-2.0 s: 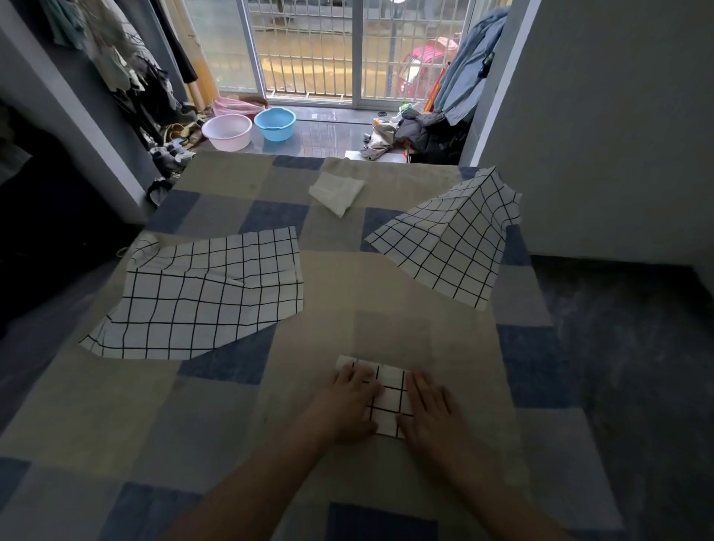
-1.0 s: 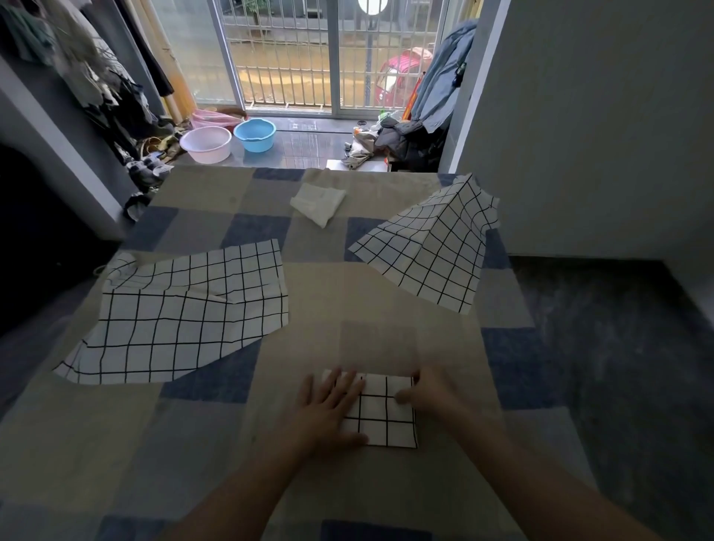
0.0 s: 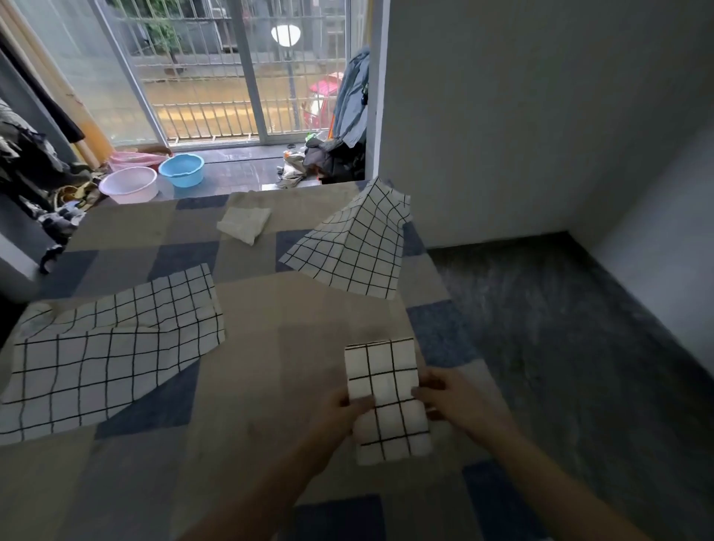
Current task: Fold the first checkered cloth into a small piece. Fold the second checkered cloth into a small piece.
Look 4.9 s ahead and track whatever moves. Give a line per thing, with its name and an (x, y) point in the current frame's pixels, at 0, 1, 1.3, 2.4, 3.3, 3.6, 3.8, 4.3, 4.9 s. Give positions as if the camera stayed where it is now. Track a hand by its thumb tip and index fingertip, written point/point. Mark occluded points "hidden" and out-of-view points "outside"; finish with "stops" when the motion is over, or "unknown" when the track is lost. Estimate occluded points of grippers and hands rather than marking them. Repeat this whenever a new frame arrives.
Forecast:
white checkered cloth: (386, 402) (415, 403) (429, 402) (412, 392) stops
left hand: (374, 400)/(374, 392) (271, 472)/(274, 444) (270, 467)/(271, 446) (81, 515)/(82, 492) outside outside outside outside outside
right hand: (412, 391)/(408, 388) (442, 388)/(443, 384) (462, 392)/(456, 387) (203, 442)/(211, 421) outside outside outside outside outside

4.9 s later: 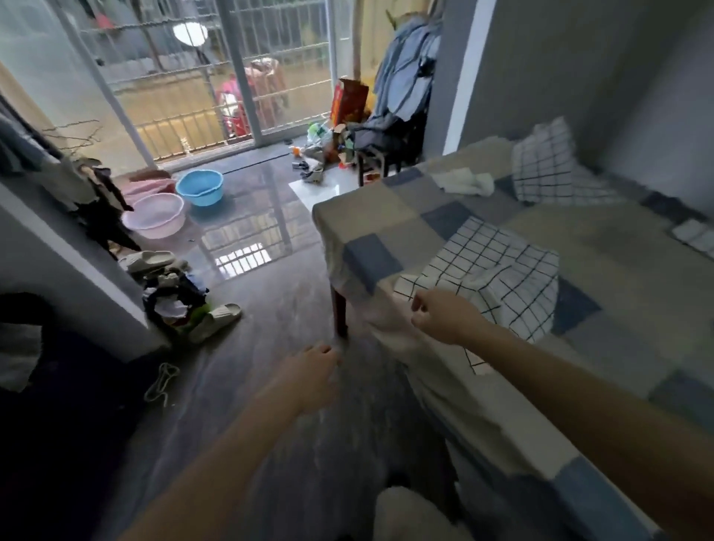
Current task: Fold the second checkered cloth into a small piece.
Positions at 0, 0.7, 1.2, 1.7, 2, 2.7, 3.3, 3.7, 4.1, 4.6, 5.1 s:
white checkered cloth: (491, 279) (491, 279) (484, 287) (480, 282) (494, 273) (528, 215) (493, 263) (495, 268) (496, 274) stops
left hand: (343, 379)/(342, 360) (441, 268)/(442, 262) (443, 259)/(441, 254) (453, 232)/(452, 238) (475, 201)/(471, 205) (468, 187)/(475, 189) (460, 241)/(468, 238) (483, 262)/(496, 247) stops
right hand: (410, 315)/(414, 311) (542, 297)/(541, 306) (538, 306)/(545, 315) (544, 288)/(543, 299) (584, 275)/(583, 277) (564, 283)/(575, 282) (530, 294)/(548, 286) (533, 257)/(537, 273) (565, 288)/(594, 289) (516, 278)/(538, 278) (515, 284)/(542, 282)

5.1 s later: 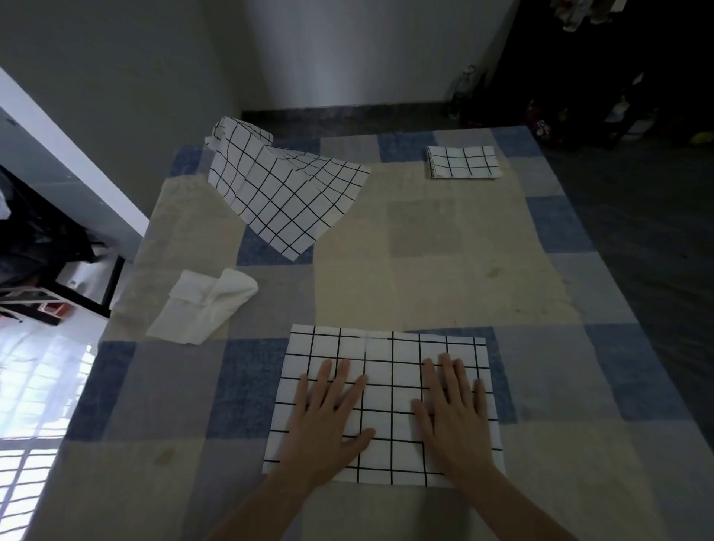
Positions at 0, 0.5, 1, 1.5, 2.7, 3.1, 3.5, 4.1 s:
left hand: (371, 427)/(358, 376) (370, 432)/(359, 380) (363, 418)/(359, 376) (379, 455)/(379, 409) (387, 476)/(380, 412) (353, 462)/(364, 421) (260, 454)/(268, 415) (375, 517)/(392, 464)
right hand: (419, 401)/(434, 363) (421, 408)/(433, 370) (420, 404)/(433, 366) (422, 401)/(438, 363) (419, 428)/(425, 387) (418, 437)/(422, 398) (455, 440)/(457, 401) (462, 452)/(461, 410)

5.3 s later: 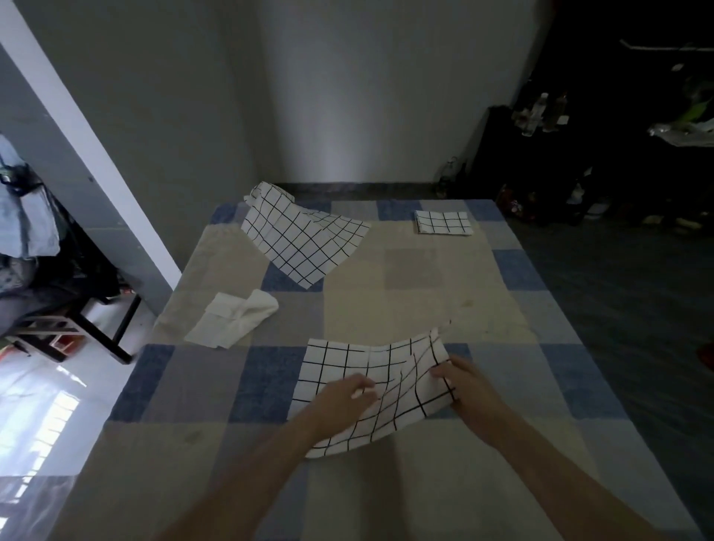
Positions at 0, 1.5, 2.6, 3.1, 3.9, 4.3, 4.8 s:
white checkered cloth: (377, 389) (417, 398) (421, 413) (415, 413) (412, 412) (412, 413) (423, 417)
left hand: (377, 392)/(378, 388) (356, 381)/(369, 376) (415, 414)/(411, 385) (423, 419)/(402, 371) (407, 455)/(404, 372) (427, 404)/(421, 378) (411, 413)/(384, 369)
right hand: (429, 372)/(418, 367) (463, 398)/(463, 392) (471, 471)/(474, 463) (408, 393)/(401, 370) (425, 415)/(422, 380) (424, 431)/(420, 396) (460, 410)/(455, 384)

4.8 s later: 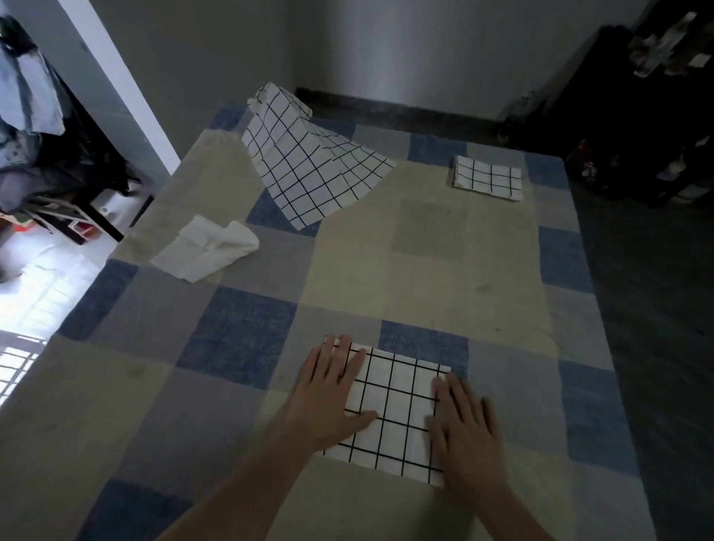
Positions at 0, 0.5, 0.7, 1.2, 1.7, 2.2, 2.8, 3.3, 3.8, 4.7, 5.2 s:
white checkered cloth: (388, 413) (387, 418) (385, 419) (380, 383) (391, 378) (382, 414) (383, 399) (376, 398) (375, 392) (378, 398) (380, 400)
left hand: (374, 407)/(359, 348) (378, 418)/(361, 345) (375, 403)/(342, 339) (314, 382)/(328, 379) (340, 330)/(334, 313) (329, 424)/(328, 398) (330, 401)/(333, 379) (375, 429)/(388, 405) (379, 438)/(380, 392) (376, 426)/(353, 386) (381, 433)/(364, 372)
right hand: (434, 417)/(439, 383) (370, 356)/(379, 351) (376, 355)/(383, 362) (421, 342)/(424, 353) (445, 347)/(456, 331) (427, 454)/(442, 429) (428, 411)/(438, 392) (419, 404)/(427, 382) (385, 396)/(387, 363) (421, 408)/(427, 423) (412, 430)/(422, 438)

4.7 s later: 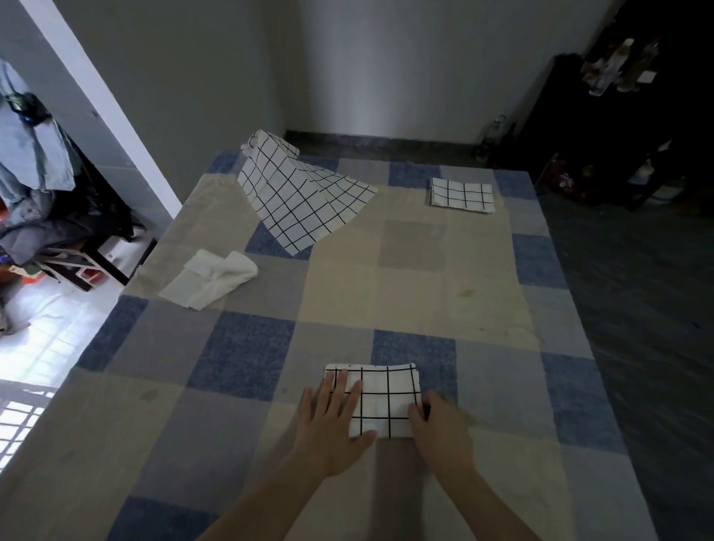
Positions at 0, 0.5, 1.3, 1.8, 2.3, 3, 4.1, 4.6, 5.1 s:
white checkered cloth: (375, 400) (375, 399) (372, 399) (374, 401) (374, 401) (471, 354) (459, 247) stops
left hand: (374, 425)/(352, 393) (377, 427)/(359, 376) (369, 425)/(355, 377) (372, 436)/(357, 396) (361, 432)/(355, 395) (404, 303)/(402, 273) (399, 300)/(398, 275) stops
right hand: (414, 405)/(421, 419) (406, 424)/(415, 429) (412, 410)/(431, 414) (410, 420)/(418, 436) (408, 398)/(423, 414) (512, 352)/(512, 352) (490, 246)/(496, 239) (496, 250)/(509, 235) (470, 253)/(472, 247)

